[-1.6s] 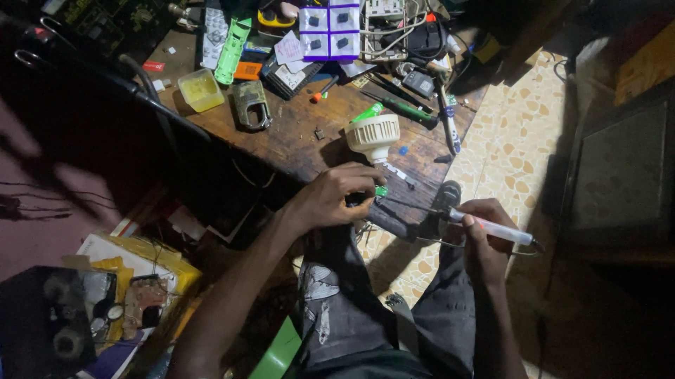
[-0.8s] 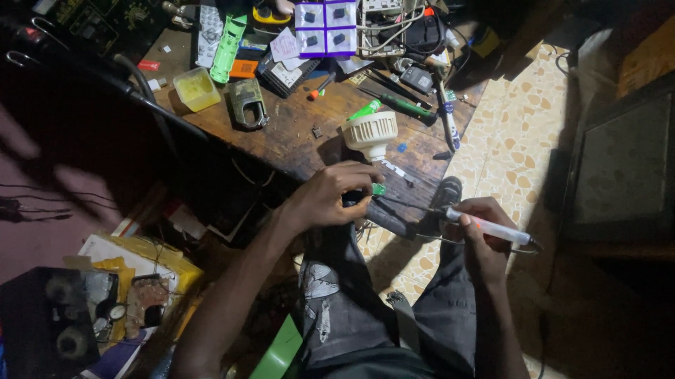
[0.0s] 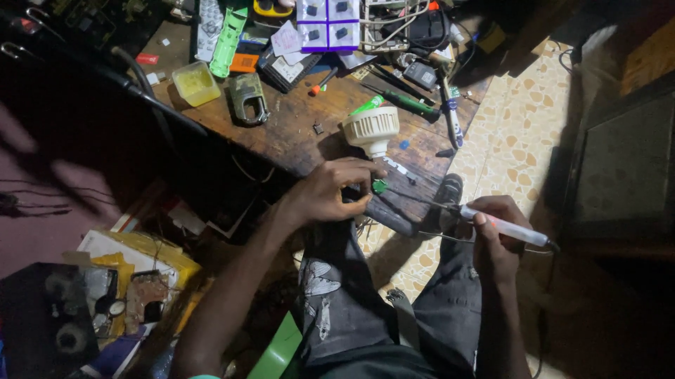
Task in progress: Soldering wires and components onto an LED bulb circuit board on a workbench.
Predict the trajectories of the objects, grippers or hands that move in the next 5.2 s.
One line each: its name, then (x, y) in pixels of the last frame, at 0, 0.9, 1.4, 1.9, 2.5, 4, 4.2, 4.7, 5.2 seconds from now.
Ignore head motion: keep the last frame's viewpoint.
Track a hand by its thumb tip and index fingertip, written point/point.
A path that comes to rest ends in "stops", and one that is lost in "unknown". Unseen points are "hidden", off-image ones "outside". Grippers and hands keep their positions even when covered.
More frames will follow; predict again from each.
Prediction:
soldering iron with translucent white handle: (494, 224) (500, 234) (506, 237) (497, 236) (488, 234) (483, 235) (482, 234) (489, 234) (489, 231)
left hand: (370, 196)/(363, 193) (368, 197)/(375, 189) (371, 196)/(371, 193) (382, 187)/(378, 189) (388, 187)/(383, 184) (388, 185)/(385, 183) (385, 183)/(384, 183) (374, 181)/(388, 177) (370, 185)/(389, 181)
right hand: (479, 211)/(475, 204) (491, 223)/(484, 217) (495, 228)/(488, 219) (487, 225)/(482, 216) (475, 225)/(471, 214) (470, 228)/(467, 217) (469, 227)/(467, 214) (475, 223)/(476, 212) (478, 220)/(477, 212)

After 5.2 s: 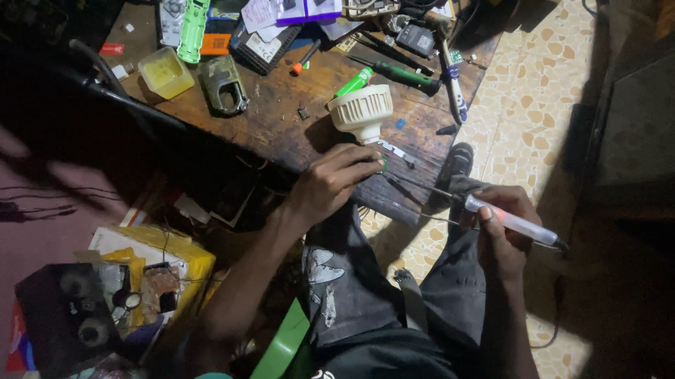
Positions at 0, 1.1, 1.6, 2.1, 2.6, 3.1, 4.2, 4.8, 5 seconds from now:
soldering iron with translucent white handle: (496, 215) (492, 215) (491, 215) (492, 215) (492, 215) (494, 217) (525, 225) (503, 216) (503, 211)
small green circuit board: (382, 164) (383, 164) (384, 164) (384, 163) (385, 164) (385, 164) (363, 144) (356, 151) (357, 150)
white LED bulb housing with green battery: (361, 108) (361, 108) (361, 108) (361, 108) (361, 108) (361, 108) (355, 94) (358, 107) (355, 105)
left hand: (363, 171)/(382, 166) (368, 172)/(381, 168) (370, 172)/(383, 167) (368, 173)/(384, 167) (370, 172)/(381, 168) (368, 173)/(381, 169) (365, 150)/(368, 129) (354, 141)/(359, 139) (362, 160)/(364, 136)
right hand: (483, 204)/(483, 194) (478, 205)/(476, 193) (476, 207)/(475, 194) (477, 207)/(475, 193) (474, 207)/(473, 193) (482, 209)/(481, 195) (525, 225)/(516, 214) (500, 209)/(492, 198) (506, 204)/(496, 192)

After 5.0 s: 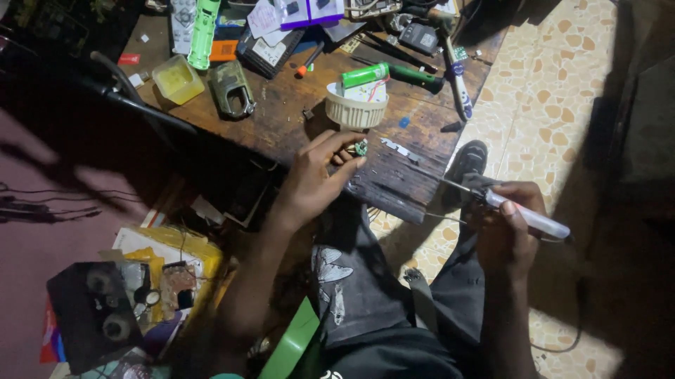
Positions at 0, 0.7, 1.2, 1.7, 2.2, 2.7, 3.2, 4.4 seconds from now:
soldering iron with translucent white handle: (509, 208) (487, 185) (481, 148) (478, 139) stops
left hand: (364, 159)/(366, 135) (358, 165)/(357, 149) (360, 163)/(359, 146) (360, 163)/(360, 150) (360, 160)/(363, 149) (361, 159)/(362, 149) (362, 161)/(361, 150) (356, 164)/(356, 153)
right hand: (511, 201)/(502, 189) (481, 175)/(472, 167) (468, 135)/(460, 136) (465, 128)/(457, 130) (464, 135)/(457, 134) stops

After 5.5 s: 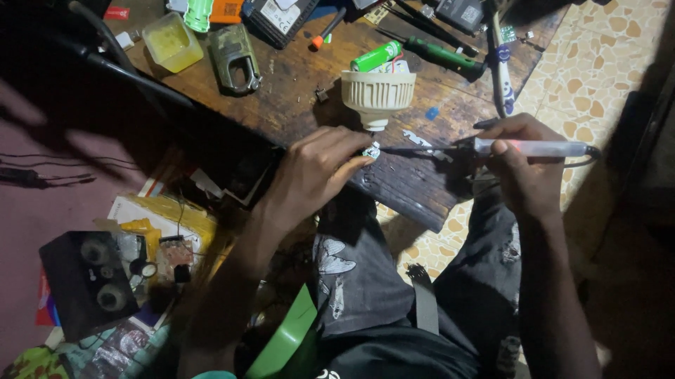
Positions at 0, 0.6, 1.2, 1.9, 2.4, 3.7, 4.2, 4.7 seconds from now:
soldering iron with translucent white handle: (508, 147) (509, 148) (507, 146) (508, 146) (514, 146) (530, 150) (528, 154) (509, 143)
right hand: (494, 144)/(486, 140) (494, 145)/(486, 140) (493, 142)/(486, 136) (493, 141)/(485, 135) (500, 143)/(492, 137) (519, 146)/(507, 140) (516, 151)/(506, 144) (492, 142)/(482, 136)

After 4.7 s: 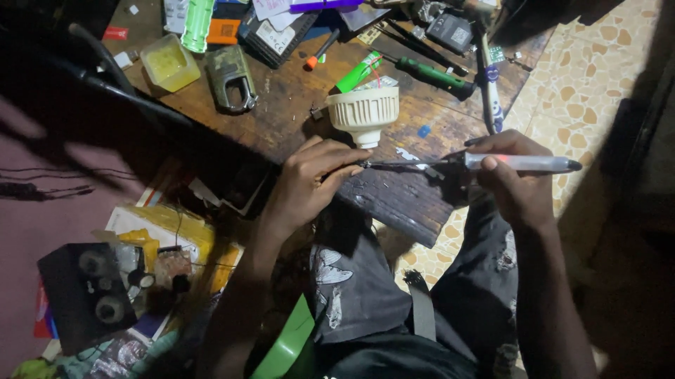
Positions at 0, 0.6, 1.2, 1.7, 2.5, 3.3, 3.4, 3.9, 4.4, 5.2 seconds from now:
soldering iron with translucent white handle: (500, 162) (497, 165) (497, 169) (496, 172) (494, 170) (494, 170) (494, 170) (510, 189) (471, 236) (449, 232)
small green circuit board: (365, 164) (367, 164) (368, 165) (368, 166) (366, 164) (367, 164) (367, 164) (359, 164) (351, 159) (351, 158)
white LED bulb housing with green battery: (364, 109) (362, 109) (363, 112) (362, 112) (361, 111) (362, 111) (362, 111) (354, 111) (348, 107) (355, 109)
left hand: (358, 170)/(369, 150) (355, 168)/(369, 152) (355, 173)/(370, 150) (356, 172)/(369, 151) (357, 171)/(369, 148) (354, 173)/(370, 149) (354, 174)/(369, 148) (359, 177)/(365, 147) (360, 168)/(352, 150) (357, 168)/(347, 154)
right hand: (483, 162)/(474, 154) (484, 166)/(475, 157) (485, 168)/(477, 160) (483, 171)/(477, 162) (481, 170)/(474, 161) (482, 171)/(476, 161) (482, 171)/(475, 160) (496, 192)/(497, 177) (447, 229)/(475, 214) (431, 221)/(449, 203)

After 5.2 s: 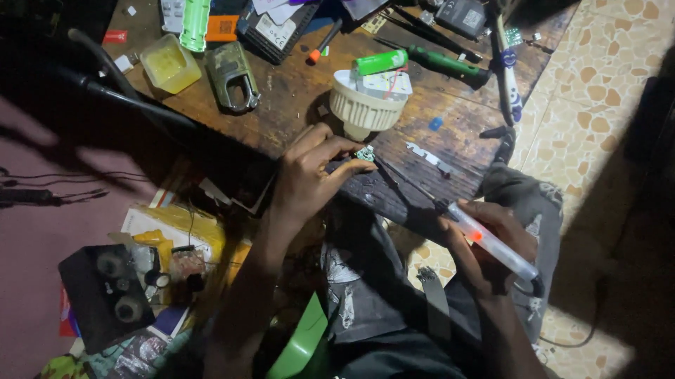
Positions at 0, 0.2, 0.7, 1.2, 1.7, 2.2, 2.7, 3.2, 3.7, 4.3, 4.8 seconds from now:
right hand: (451, 217)/(471, 199) (447, 218)/(469, 197) (448, 231)/(460, 202) (441, 222)/(459, 200) (447, 220)/(462, 196) (442, 218)/(457, 194) (442, 219)/(456, 195) (443, 225)/(460, 196) (443, 221)/(459, 195) (451, 224)/(464, 195) (445, 220)/(458, 197)

